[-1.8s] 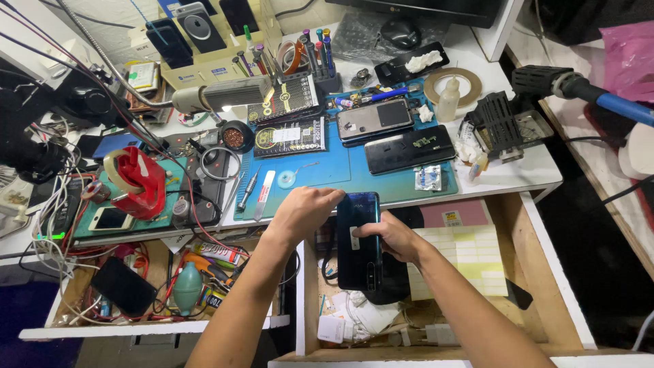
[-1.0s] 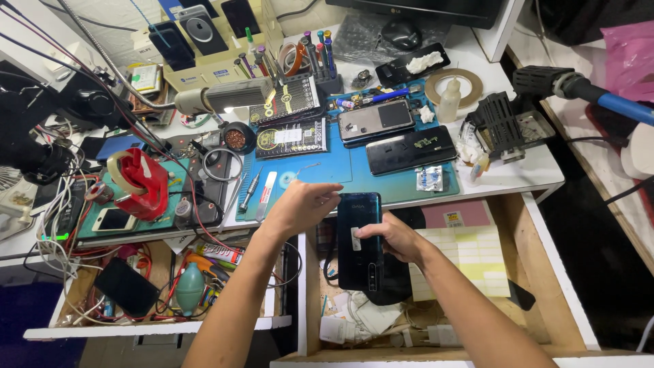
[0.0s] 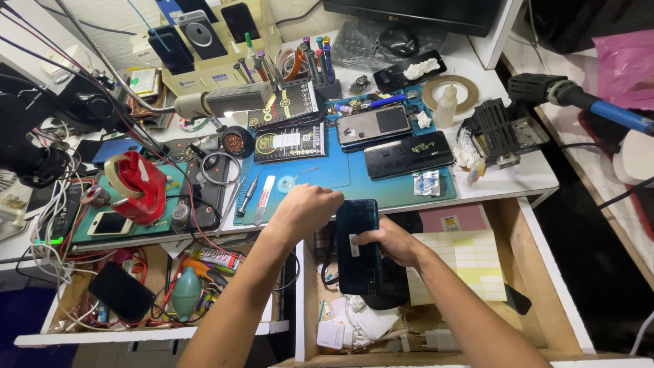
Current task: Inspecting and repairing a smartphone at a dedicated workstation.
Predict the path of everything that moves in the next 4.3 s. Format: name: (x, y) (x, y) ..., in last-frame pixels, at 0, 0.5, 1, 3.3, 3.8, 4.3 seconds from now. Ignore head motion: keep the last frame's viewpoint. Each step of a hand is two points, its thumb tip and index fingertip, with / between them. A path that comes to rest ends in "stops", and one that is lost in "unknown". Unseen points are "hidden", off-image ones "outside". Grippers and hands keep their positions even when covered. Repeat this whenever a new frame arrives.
dark blue smartphone with white sticker: (358, 246) (357, 249) (355, 252) hidden (365, 213) (385, 209)

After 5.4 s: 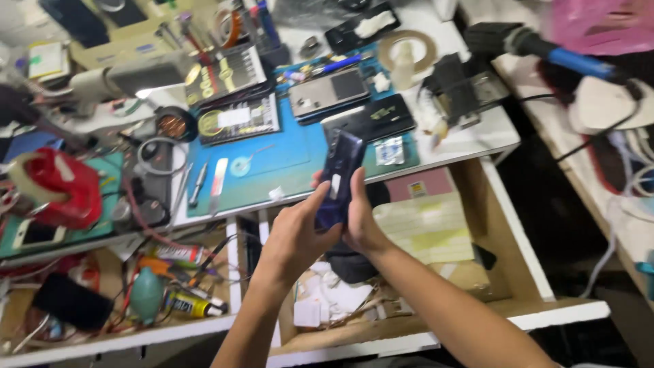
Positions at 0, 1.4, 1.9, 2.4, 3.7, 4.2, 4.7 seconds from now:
dark blue smartphone with white sticker: (338, 181) (349, 178) (347, 181) (348, 180) (349, 178) (343, 180) (325, 181)
left hand: (342, 230)/(330, 185) (344, 232)/(343, 223) (344, 233)/(342, 226) (348, 235)/(346, 230) (340, 235)/(348, 205) (330, 238)/(335, 201) (316, 238)/(308, 193)
right hand: (363, 170)/(317, 174) (381, 162)/(326, 170) (378, 165)/(329, 175) (378, 166)/(330, 176) (376, 167)/(330, 176) (364, 167)/(328, 179) (316, 204)/(331, 156)

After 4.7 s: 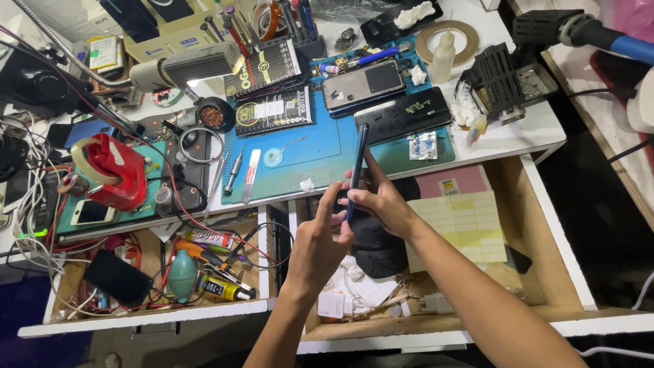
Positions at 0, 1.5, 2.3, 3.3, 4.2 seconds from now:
left hand: (348, 226)/(342, 182) (349, 222)/(353, 211) stops
right hand: (349, 193)/(365, 148) (360, 185)/(347, 159) (351, 195)/(359, 145) (352, 194)/(357, 149) (352, 198)/(355, 162)

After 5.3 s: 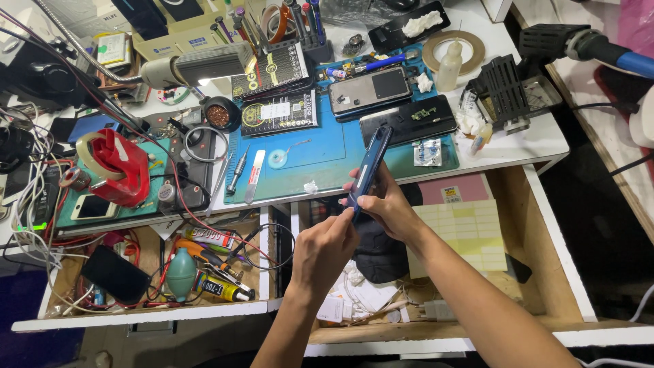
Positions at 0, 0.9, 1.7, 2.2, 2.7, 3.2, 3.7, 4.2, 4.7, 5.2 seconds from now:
left hand: (348, 224)/(355, 211) (345, 226)/(353, 209) (345, 225)/(354, 205) (343, 221)/(353, 206) (351, 217)/(358, 206) (344, 216)/(348, 193) (352, 215)/(356, 206) (354, 212)/(357, 204) (354, 215)/(360, 197) (357, 215)/(362, 195)
right hand: (357, 200)/(359, 172) (353, 207)/(357, 170) (355, 205)/(357, 174) (354, 214)/(366, 163) (361, 207)/(361, 169) (365, 201)/(365, 169) (358, 205)/(363, 165) (357, 206)/(369, 162) (363, 204)/(365, 165) (365, 205)/(365, 167)

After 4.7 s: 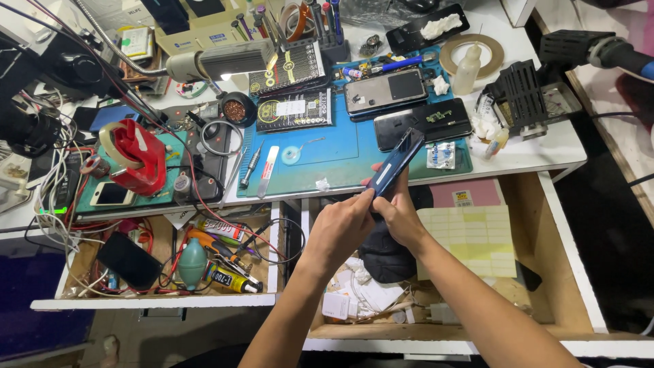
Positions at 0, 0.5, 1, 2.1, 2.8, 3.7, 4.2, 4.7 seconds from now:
right hand: (375, 203)/(379, 165) (377, 204)/(379, 167) (374, 198)/(374, 159) (375, 198)/(384, 155) (379, 191)/(381, 159) (378, 190)/(393, 153) stops

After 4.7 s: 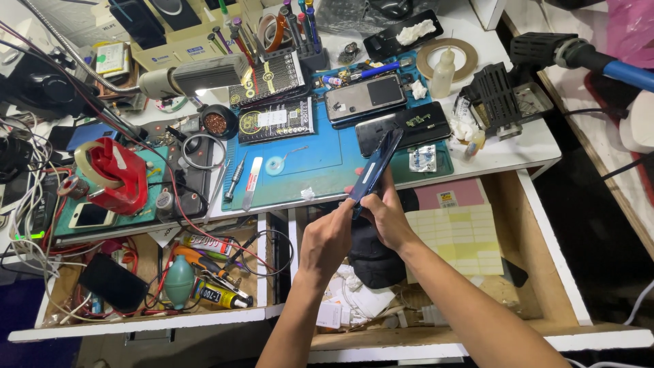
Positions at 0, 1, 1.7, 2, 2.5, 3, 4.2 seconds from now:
right hand: (362, 196)/(372, 160) (359, 199)/(372, 158) (360, 199)/(374, 157) (361, 199)/(375, 157) (355, 200)/(378, 155) (358, 195)/(380, 155) (354, 195)/(391, 155)

